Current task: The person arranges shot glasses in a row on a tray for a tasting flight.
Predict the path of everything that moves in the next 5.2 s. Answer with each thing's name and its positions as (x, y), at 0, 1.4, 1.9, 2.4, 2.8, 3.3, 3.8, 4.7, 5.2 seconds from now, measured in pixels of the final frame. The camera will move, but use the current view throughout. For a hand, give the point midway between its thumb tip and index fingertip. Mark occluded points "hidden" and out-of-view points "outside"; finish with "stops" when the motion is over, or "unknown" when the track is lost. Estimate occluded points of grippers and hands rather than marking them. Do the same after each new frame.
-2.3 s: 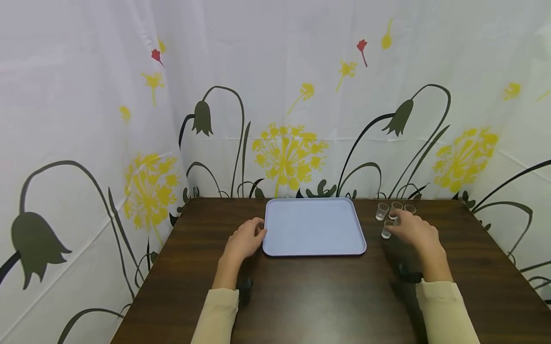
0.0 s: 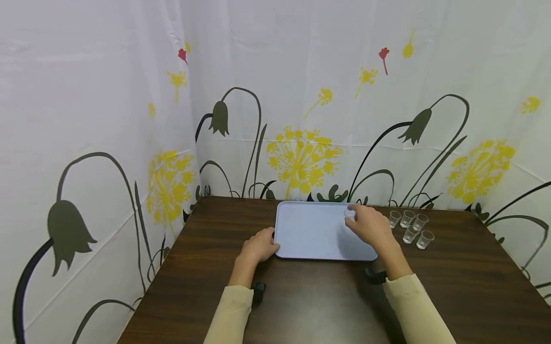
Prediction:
clear shot glass: (350, 218) (301, 220) (299, 221) stops
right hand: (336, 213) (288, 217) (286, 217) (296, 218) (313, 220) (341, 219) (371, 219) (398, 223) (399, 226)

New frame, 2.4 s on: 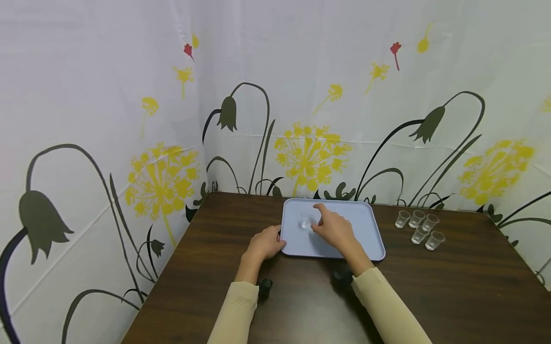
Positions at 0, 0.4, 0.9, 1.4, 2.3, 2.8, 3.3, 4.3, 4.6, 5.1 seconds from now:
clear shot glass: (419, 235) (419, 235) (419, 235) (419, 235) (419, 235) (419, 235) (419, 235) (404, 229) (391, 224) (371, 218)
right hand: (302, 216) (320, 219) (348, 218) (379, 219) (407, 223) (408, 227) (406, 229) (394, 225) (377, 219) (357, 215)

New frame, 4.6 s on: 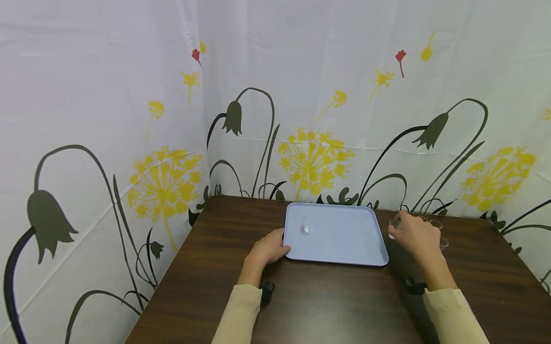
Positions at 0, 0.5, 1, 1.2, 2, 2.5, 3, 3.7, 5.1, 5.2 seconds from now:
clear shot glass: (394, 229) (374, 223) (355, 223) (349, 223) (326, 223) (321, 224) (319, 224) stops
right hand: (381, 224) (361, 219) (341, 218) (334, 218) (314, 218) (309, 219) (307, 219) (340, 222) (418, 227) (426, 229)

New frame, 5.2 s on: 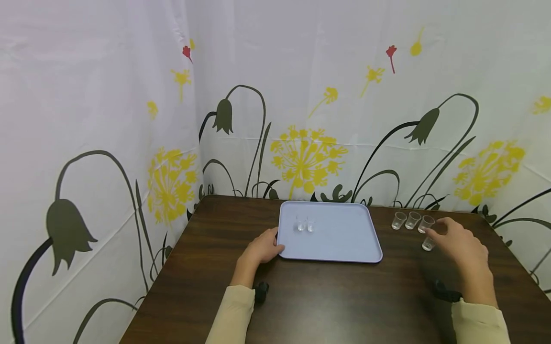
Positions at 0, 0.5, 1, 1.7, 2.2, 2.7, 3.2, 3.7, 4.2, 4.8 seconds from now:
clear shot glass: (430, 242) (430, 242) (431, 241) (431, 241) (429, 237) (409, 228) (387, 224) (368, 218) (351, 219) (334, 223)
right hand: (419, 225) (425, 232) (422, 236) (418, 238) (415, 233) (396, 229) (376, 224) (358, 219) (340, 218) (321, 221)

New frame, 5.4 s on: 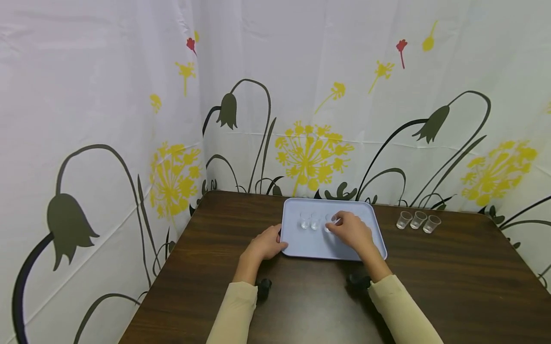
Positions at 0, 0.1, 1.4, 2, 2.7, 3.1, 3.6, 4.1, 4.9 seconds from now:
clear shot glass: (404, 220) (404, 220) (404, 220) (404, 220) (403, 219) (403, 221) (403, 219) (389, 217) (357, 217)
right hand: (319, 223) (318, 223) (337, 217) (384, 209) (392, 214) (392, 215) (390, 215) (374, 214) (342, 210)

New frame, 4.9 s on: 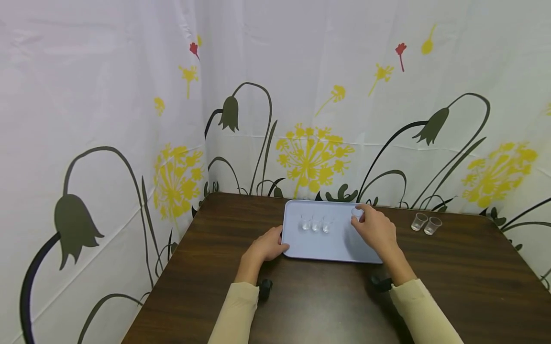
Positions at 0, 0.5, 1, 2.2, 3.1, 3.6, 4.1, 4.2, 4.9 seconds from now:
clear shot glass: (357, 218) (344, 221) (340, 224) stops
right hand: (343, 211) (331, 217) (327, 220) (349, 224) (404, 211) (406, 215) (406, 217) (405, 218) (397, 217)

